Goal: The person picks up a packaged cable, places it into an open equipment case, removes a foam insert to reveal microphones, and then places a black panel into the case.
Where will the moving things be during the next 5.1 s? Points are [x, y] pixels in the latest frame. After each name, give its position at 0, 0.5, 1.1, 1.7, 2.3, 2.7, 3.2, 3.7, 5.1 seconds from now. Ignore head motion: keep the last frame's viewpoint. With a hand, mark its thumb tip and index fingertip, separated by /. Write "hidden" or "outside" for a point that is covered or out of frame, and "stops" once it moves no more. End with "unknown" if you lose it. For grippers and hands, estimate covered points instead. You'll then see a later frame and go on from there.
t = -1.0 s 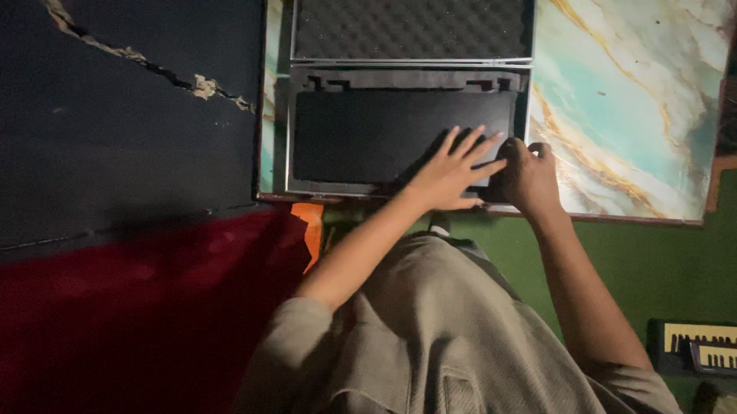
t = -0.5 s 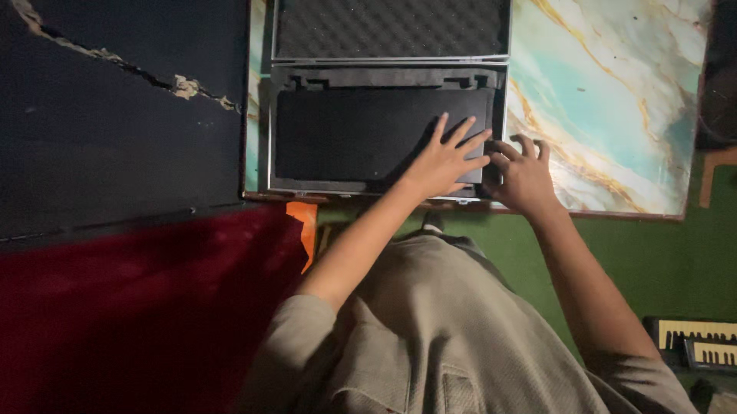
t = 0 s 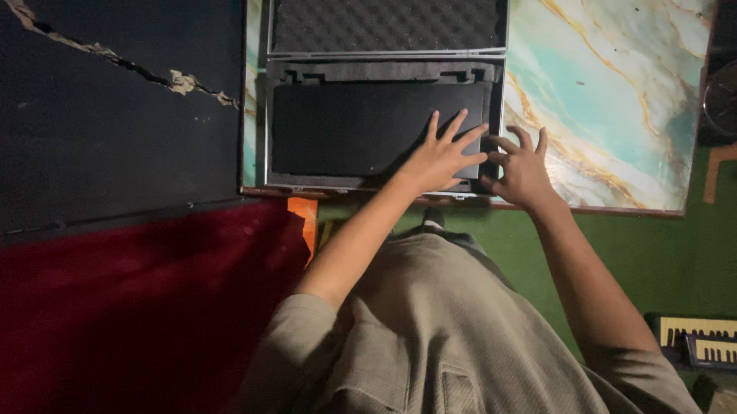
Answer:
left hand: [457, 182]/[484, 158] [457, 185]/[484, 160] [472, 185]/[483, 155] [465, 141]/[476, 97] [483, 121]/[464, 72] [488, 117]/[468, 76] [488, 116]/[478, 76] [484, 117]/[478, 85] [464, 185]/[475, 163]
right hand: [484, 184]/[486, 163] [478, 196]/[482, 168] [481, 192]/[492, 174] [488, 170]/[492, 131] [488, 142]/[493, 100] [487, 137]/[489, 96] [487, 132]/[496, 94] [492, 135]/[495, 98] [494, 168]/[496, 153]

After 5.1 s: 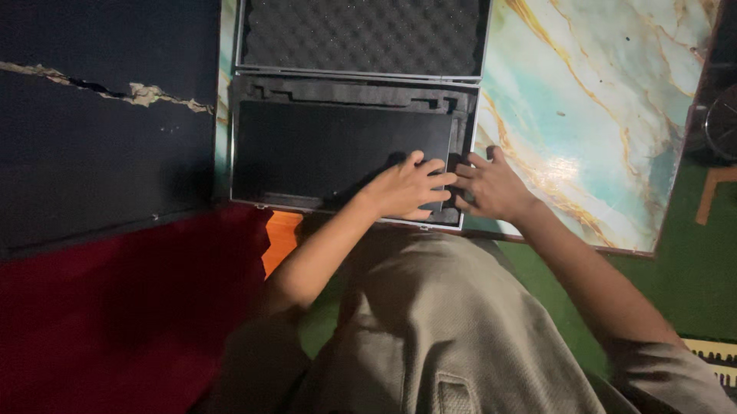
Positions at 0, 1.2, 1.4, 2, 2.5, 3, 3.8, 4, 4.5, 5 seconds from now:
left hand: [426, 217]/[438, 196] [438, 206]/[445, 170] [432, 175]/[431, 150] [264, 126]/[234, 95] [267, 125]/[245, 92] [307, 156]/[297, 110] [308, 157]/[293, 112] [299, 159]/[283, 115] [298, 159]/[281, 114] [298, 151]/[281, 109]
right hand: [458, 202]/[462, 185] [457, 187]/[452, 170] [452, 170]/[451, 154] [397, 147]/[421, 105] [409, 140]/[433, 108] [373, 164]/[392, 125] [376, 163]/[397, 123] [391, 168]/[410, 128] [386, 168]/[401, 126] [382, 160]/[397, 124]

